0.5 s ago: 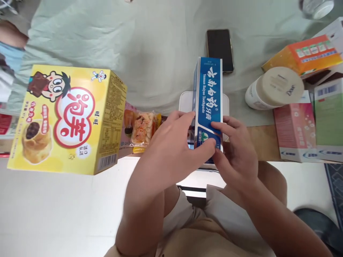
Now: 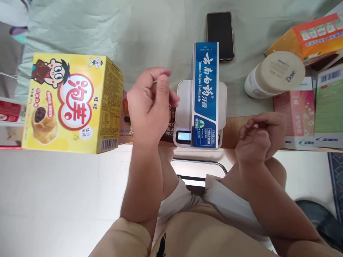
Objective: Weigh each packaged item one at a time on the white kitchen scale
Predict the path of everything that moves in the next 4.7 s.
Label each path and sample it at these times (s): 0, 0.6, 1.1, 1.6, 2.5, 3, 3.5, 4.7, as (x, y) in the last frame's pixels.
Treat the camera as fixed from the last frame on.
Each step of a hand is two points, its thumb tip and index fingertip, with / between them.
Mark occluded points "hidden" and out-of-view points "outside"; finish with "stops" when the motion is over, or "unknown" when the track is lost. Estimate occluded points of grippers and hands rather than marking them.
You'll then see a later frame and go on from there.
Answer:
blue toothpaste box: (206, 95) (206, 95) (206, 95) (206, 95) (193, 73) (127, 67) (148, 87) (142, 85)
left hand: (172, 74)/(174, 77) (202, 74)/(186, 113) (187, 96)/(187, 111) (193, 76)/(198, 93) (167, 90)/(142, 122) unknown
right hand: (252, 131)/(247, 119) (248, 127)/(241, 119) (259, 120)/(235, 133) (218, 109)/(221, 87) (201, 113)/(205, 83) (155, 89)/(132, 64) (157, 99)/(141, 81) outside

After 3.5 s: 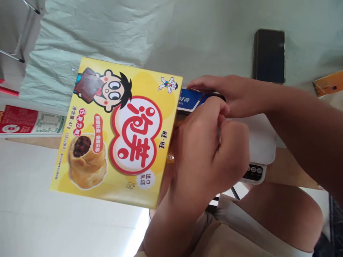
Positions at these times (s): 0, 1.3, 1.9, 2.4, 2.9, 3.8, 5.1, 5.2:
green toothpaste box: outside outside outside outside (275, 133) (265, 132) stops
right hand: (200, 117)/(185, 93) outside unknown

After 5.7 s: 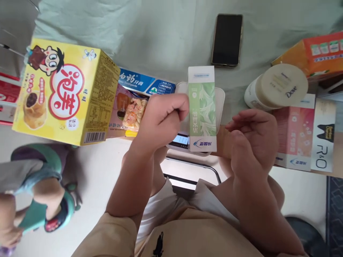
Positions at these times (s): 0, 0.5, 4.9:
green toothpaste box: (203, 109) (200, 106) (143, 77)
left hand: (171, 122)/(175, 126) (162, 122)/(161, 127) (190, 108)/(191, 111)
right hand: (230, 132)/(237, 117) (188, 133)/(194, 107) (229, 149)/(230, 119)

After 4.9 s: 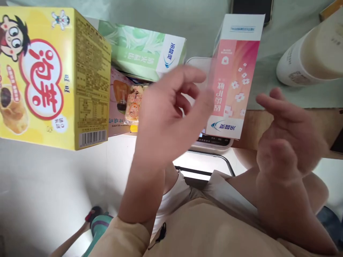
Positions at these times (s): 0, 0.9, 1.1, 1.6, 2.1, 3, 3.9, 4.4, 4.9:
pink toothpaste box: (233, 77) (233, 77) (233, 77) (233, 77) outside (93, 14) (109, 17) stops
left hand: (214, 87)/(215, 92) (190, 105)/(196, 125) (186, 107)/(201, 127) (194, 115)/(190, 135) (153, 117)/(146, 139) (120, 61)/(128, 69) unknown
right hand: (265, 141)/(268, 99) (280, 139)/(276, 109) (279, 138)/(271, 112) (224, 105)/(239, 73) (234, 71)/outside (134, 28)/outside unknown

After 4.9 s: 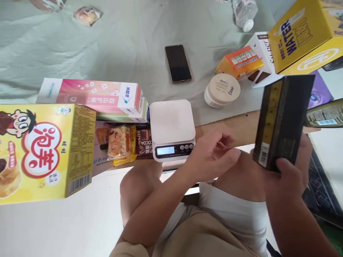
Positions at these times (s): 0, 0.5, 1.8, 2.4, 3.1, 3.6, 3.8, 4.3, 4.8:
black and silver R&O toothpaste box: (283, 121) (166, 107) (173, 117) (173, 117) (173, 117) (173, 117) (173, 117) (170, 109) (131, 92)
left hand: (241, 152)/(232, 147) (175, 122)/(171, 111) (155, 136)/(162, 144) (164, 129)/(167, 145) unknown
right hand: (266, 155)/(280, 128) (175, 137)/(176, 111) (198, 134)/(196, 127) (196, 132)/(194, 128) (215, 141)/(212, 137) (210, 140)/(207, 138) (190, 128)/(185, 120) (169, 113)/(164, 95) (133, 89)/(127, 86)

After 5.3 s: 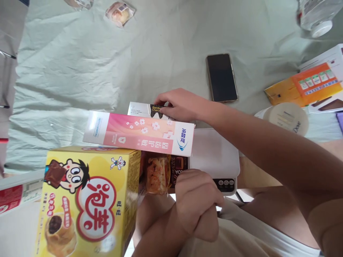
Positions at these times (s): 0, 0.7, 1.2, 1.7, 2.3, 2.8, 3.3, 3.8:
black and silver R&O toothpaste box: (155, 111) (202, 132) stops
Dove jar: (284, 119) (284, 119) (283, 124) (297, 169) (247, 171) (283, 200) (283, 200) (269, 190)
left hand: (211, 190)/(216, 214) (240, 184)/(254, 204) (257, 166)/(270, 175) (275, 188)/(267, 140) (243, 192)/(224, 139) (262, 222)/(264, 176) (257, 218)/(250, 168) (251, 207)/(249, 163)
right hand: (160, 109)/(155, 110) (293, 145)/(322, 124) (258, 142)/(304, 109) (263, 185)/(327, 151) (227, 182)/(247, 139) (292, 183)/(287, 138) (284, 184)/(280, 145) (251, 186)/(270, 144)

